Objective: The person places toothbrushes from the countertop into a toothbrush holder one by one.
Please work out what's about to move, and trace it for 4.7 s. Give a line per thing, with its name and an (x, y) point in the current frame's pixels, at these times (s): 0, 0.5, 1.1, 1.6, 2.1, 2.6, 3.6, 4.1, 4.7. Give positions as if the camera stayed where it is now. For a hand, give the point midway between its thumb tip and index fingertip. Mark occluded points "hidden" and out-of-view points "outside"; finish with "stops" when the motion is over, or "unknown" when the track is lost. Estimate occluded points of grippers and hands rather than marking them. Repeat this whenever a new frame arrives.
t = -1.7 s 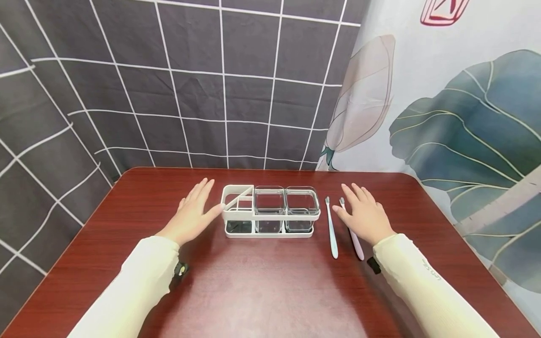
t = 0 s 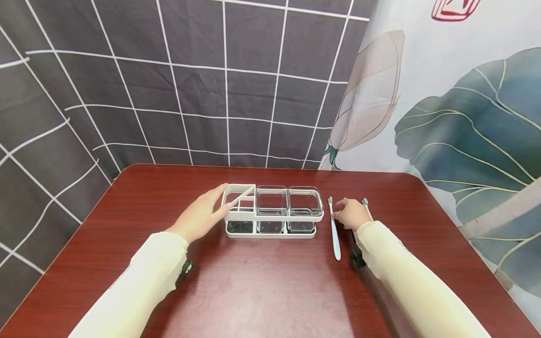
light blue toothbrush: (334, 229) (334, 229) (333, 228) (335, 229) (337, 230) (336, 229) (339, 216) (340, 202) (331, 186)
right hand: (339, 212) (338, 214) (336, 214) (335, 214) (337, 214) (336, 215) (341, 197) (344, 181) (335, 165)

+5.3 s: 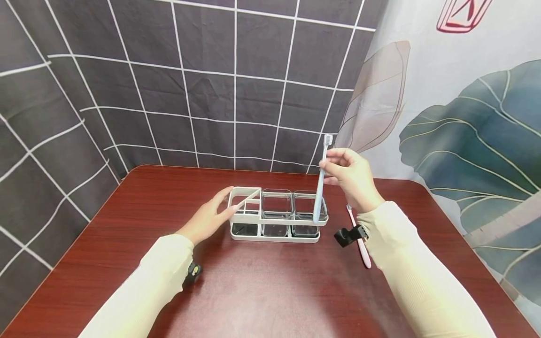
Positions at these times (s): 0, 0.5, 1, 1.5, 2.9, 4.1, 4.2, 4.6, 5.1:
light blue toothbrush: (321, 178) (305, 171) (293, 168) (278, 164) (251, 188) (248, 199) stops
right hand: (325, 159) (312, 152) (301, 150) (288, 148) (253, 179) (250, 192) (250, 192) (248, 192) (262, 180)

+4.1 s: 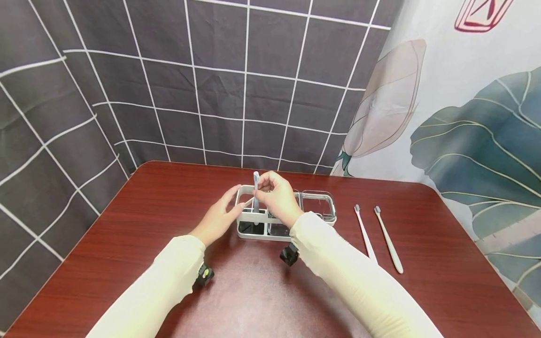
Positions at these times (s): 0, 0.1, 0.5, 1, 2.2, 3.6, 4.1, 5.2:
right hand: (258, 191) (258, 191) (257, 191) (270, 179) (352, 186) (366, 216) (362, 220) (364, 216)

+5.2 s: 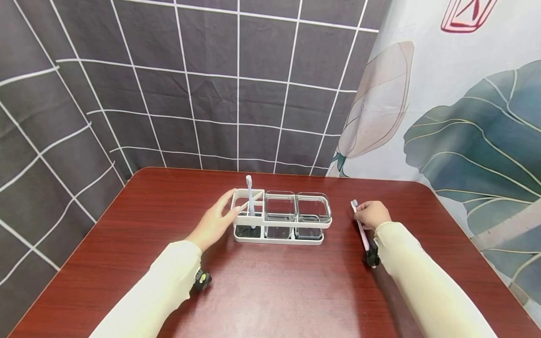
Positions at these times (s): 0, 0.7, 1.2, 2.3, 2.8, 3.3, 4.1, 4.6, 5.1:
pink toothbrush: (362, 231) (353, 195) (348, 179) (305, 170) (285, 172) (270, 178) (260, 196) (260, 201) (260, 203)
right hand: (360, 216) (357, 172) (355, 156) (317, 152) (296, 156) (279, 163) (264, 185) (263, 192) (263, 194)

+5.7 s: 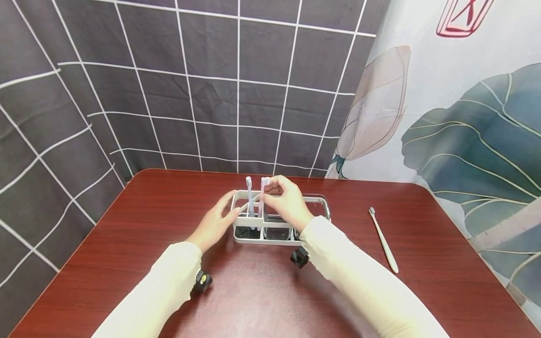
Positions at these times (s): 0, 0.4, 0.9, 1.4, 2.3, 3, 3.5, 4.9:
pale gray-green toothbrush: (383, 239) (383, 239) (383, 239) (383, 239) (383, 239) (382, 238) (382, 239) (353, 198)
right hand: (266, 193) (283, 184) (331, 184) (352, 197) (375, 212) (380, 222) (378, 223) (356, 174)

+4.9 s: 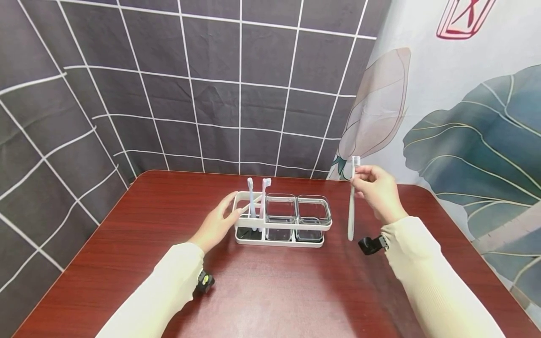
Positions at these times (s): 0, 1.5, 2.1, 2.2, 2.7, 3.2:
pale gray-green toothbrush: (353, 199) (288, 180) (271, 189) (268, 191) (258, 202) (252, 206)
right hand: (357, 176) (299, 169) (280, 178) (278, 180) (264, 191) (259, 199)

